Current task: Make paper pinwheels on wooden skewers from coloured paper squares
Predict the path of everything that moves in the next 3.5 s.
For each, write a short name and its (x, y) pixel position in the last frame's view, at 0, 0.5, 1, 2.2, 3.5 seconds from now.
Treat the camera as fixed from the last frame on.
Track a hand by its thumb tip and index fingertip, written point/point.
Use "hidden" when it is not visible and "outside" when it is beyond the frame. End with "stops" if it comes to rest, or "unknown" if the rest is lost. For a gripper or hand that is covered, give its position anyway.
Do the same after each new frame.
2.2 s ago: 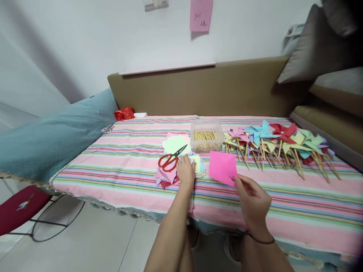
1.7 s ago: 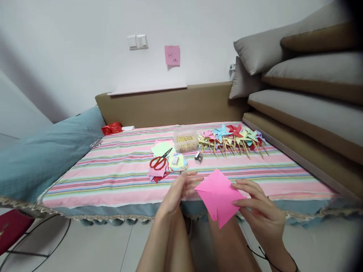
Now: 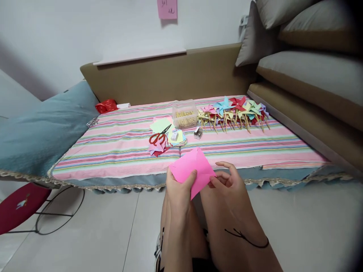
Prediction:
pink paper square: (192, 172) (192, 172) (193, 176) (207, 181) (210, 204)
left hand: (195, 170)/(182, 164) (193, 169)/(181, 163) (195, 174)/(182, 164) (206, 180)/(205, 175) (205, 185)/(203, 181)
right hand: (210, 174)/(217, 165) (213, 175)/(211, 167) (222, 178)/(217, 165) (209, 181)/(211, 182) (212, 199)/(210, 174)

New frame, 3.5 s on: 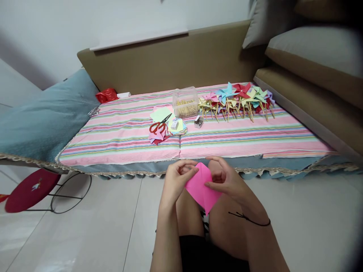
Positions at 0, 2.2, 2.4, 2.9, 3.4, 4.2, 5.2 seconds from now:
pink paper square: (204, 187) (206, 177) (210, 168) (205, 170) (207, 168) stops
left hand: (200, 169)/(199, 166) (198, 163)/(195, 156) (188, 156)/(181, 151) (205, 165)/(185, 151) (200, 161)/(189, 153) (200, 162)/(195, 156) (207, 167)/(194, 160)
right hand: (206, 182)/(206, 159) (210, 169)/(218, 153) (215, 163)/(224, 151) (209, 167)/(221, 153) (212, 165)/(222, 153) (214, 162)/(225, 153) (214, 165)/(223, 153)

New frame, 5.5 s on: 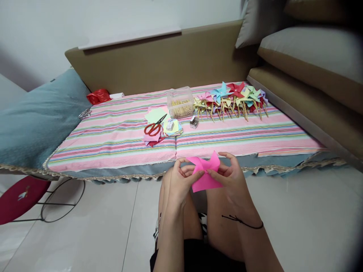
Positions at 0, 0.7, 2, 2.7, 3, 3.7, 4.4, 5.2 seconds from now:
pink paper square: (205, 172) (205, 173) (200, 171) (191, 163) (195, 163) (200, 161) stops
left hand: (205, 172)/(191, 163) (204, 172)/(191, 163) (198, 170)/(182, 162) (192, 162)/(176, 161) (196, 162)/(178, 163) (201, 163)/(182, 163) (199, 163)/(180, 163) (200, 162)/(184, 161)
right hand: (209, 169)/(219, 155) (208, 171)/(219, 156) (210, 168)/(217, 151) (201, 170)/(200, 170) (201, 165)/(203, 164) (204, 164)/(208, 167) (202, 164)/(207, 166) (204, 163)/(219, 153)

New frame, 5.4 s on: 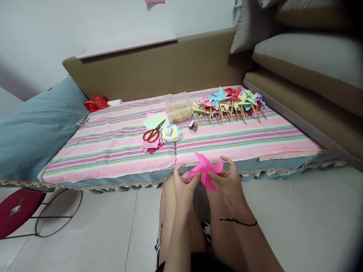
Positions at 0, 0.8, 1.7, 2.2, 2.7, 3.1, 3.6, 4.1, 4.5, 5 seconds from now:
pink paper square: (205, 170) (191, 172) (179, 158) (177, 158) (185, 162) (194, 165) (196, 167) (198, 168) (198, 170) (202, 173)
small metal pin: hidden hidden hidden (199, 128) (209, 158) (197, 170) (201, 175) (201, 175) (201, 176) hidden
left hand: (200, 173)/(186, 166) (186, 170)/(173, 164) (176, 155)/(165, 155) (174, 154)/(163, 156) (183, 162)/(165, 160) (192, 168)/(170, 165) (198, 173)/(171, 168) (199, 174)/(172, 168) (199, 176)/(173, 170) (200, 177)/(175, 167)
right hand: (207, 171)/(220, 158) (197, 164)/(200, 153) (191, 128)/(190, 130) (199, 127)/(202, 129) (210, 153)/(213, 154) (201, 172)/(200, 173) (204, 174)/(203, 174) (203, 174)/(202, 174) (204, 175)/(204, 176) (203, 180)/(217, 153)

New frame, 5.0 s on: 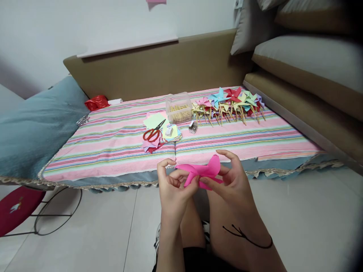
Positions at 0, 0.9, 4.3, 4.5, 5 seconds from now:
pink paper square: (201, 172) (203, 175) hidden (172, 165) (184, 185)
wooden skewer: hidden hidden (180, 105) (183, 129) (205, 169)
right hand: (202, 178)/(217, 153) (205, 175)/(220, 153) (178, 102)/(181, 109) (185, 128)/(187, 139) (209, 171)/(200, 172)

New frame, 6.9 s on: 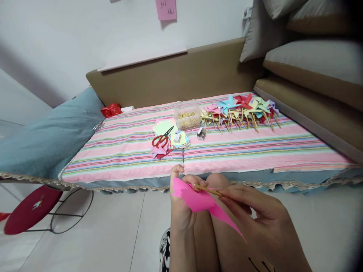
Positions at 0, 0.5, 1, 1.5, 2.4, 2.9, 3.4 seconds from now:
left hand: (188, 183)/(183, 173) (191, 181)/(182, 172) (191, 182)/(181, 171) (196, 184)/(181, 171) (199, 189)/(182, 173) stops
right hand: (224, 199)/(217, 195) (221, 196)/(214, 191) (221, 196)/(216, 190) (220, 195)/(216, 190) (222, 192)/(216, 189) stops

